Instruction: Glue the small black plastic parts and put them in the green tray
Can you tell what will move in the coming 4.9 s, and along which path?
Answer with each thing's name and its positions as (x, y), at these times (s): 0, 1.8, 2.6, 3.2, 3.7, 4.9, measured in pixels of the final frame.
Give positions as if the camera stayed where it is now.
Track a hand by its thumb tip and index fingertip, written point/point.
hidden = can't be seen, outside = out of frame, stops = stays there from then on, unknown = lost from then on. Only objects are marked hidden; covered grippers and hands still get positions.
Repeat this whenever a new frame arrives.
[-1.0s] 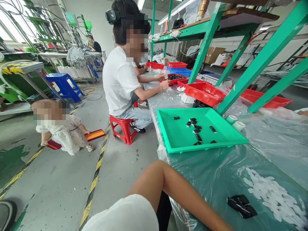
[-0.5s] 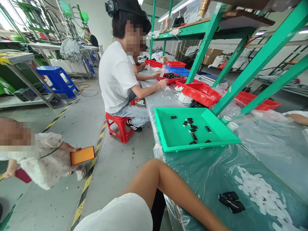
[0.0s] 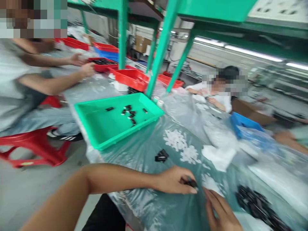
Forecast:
small black plastic part: (190, 182) (196, 180) (195, 179) (197, 177) (196, 178) (197, 188)
left hand: (200, 196)/(198, 190) (199, 188)/(197, 182) (202, 187)/(204, 188) (203, 183)/(203, 181) (203, 185)/(201, 183) (206, 196)/(201, 203)
right hand: (206, 203)/(203, 190) (216, 185)/(212, 176) (207, 186)/(205, 176) (212, 186)/(208, 175) (216, 189)/(207, 183) (209, 194)/(205, 191)

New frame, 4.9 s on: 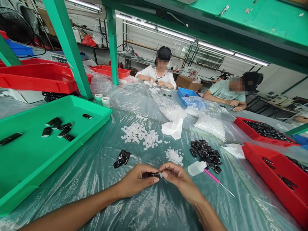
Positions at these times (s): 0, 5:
small black plastic part: (154, 175) (93, 115)
left hand: (160, 178)/(161, 185) (93, 120)/(91, 105)

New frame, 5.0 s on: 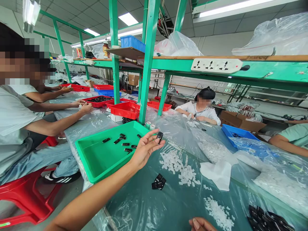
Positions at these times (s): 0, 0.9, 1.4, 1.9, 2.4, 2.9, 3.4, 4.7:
small black plastic part: (159, 137) (170, 155) (170, 157) (173, 162) (192, 193) (197, 206) (194, 206) (189, 198)
left hand: (160, 140)/(159, 131) (169, 154)/(173, 152) (169, 155)/(171, 154) (172, 161)/(175, 161) (193, 190)/(195, 191) (201, 209)/(203, 205) (197, 211)/(200, 207) (193, 203)/(196, 200)

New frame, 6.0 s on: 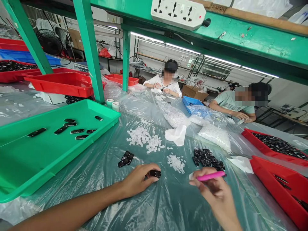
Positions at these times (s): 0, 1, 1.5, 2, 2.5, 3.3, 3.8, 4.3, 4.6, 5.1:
small black plastic part: (154, 173) (157, 177) (157, 178) (157, 178) (157, 178) (156, 175) (159, 175) stops
pink-handled needle tool: (206, 177) (184, 180) (182, 178) (182, 181) (183, 178) stops
left hand: (158, 178)/(163, 172) (159, 182)/(165, 174) (160, 183)/(165, 174) (160, 183)/(166, 173) (160, 184)/(164, 175) (161, 177)/(166, 173) (159, 170)/(165, 175) (160, 171)/(166, 176) (159, 171)/(165, 173) (160, 173)/(166, 173)
right hand: (197, 182)/(198, 180) (176, 180)/(179, 177) (174, 180)/(174, 178) (174, 181)/(174, 180) (175, 181)/(175, 178) stops

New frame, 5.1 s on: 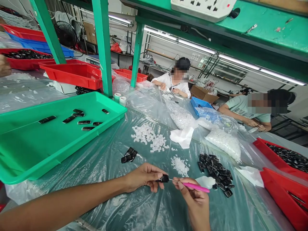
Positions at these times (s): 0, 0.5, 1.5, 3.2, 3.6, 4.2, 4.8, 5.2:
small black plastic part: (163, 178) (164, 180) (164, 176) (154, 159) (154, 161) (160, 174) (163, 182) (162, 182)
pink-handled needle tool: (191, 185) (191, 186) (215, 189) hidden (225, 206) stops
left hand: (164, 175)/(169, 175) (165, 177)/(171, 176) (165, 182)/(170, 173) (158, 164)/(157, 154) (160, 168)/(155, 156) (163, 182)/(164, 175) (166, 188)/(166, 184) (167, 187)/(166, 183)
right hand: (179, 184)/(180, 181) (178, 186)/(179, 181) (200, 184)/(201, 182) unknown

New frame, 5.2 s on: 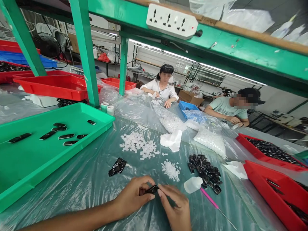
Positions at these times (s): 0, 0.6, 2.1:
small black plastic part: (152, 190) (155, 183) (143, 173)
left hand: (157, 194)/(156, 190) (158, 188)/(161, 185) (144, 165)/(148, 163)
right hand: (161, 192)/(156, 186) (162, 190)/(159, 180) (162, 188)/(158, 187)

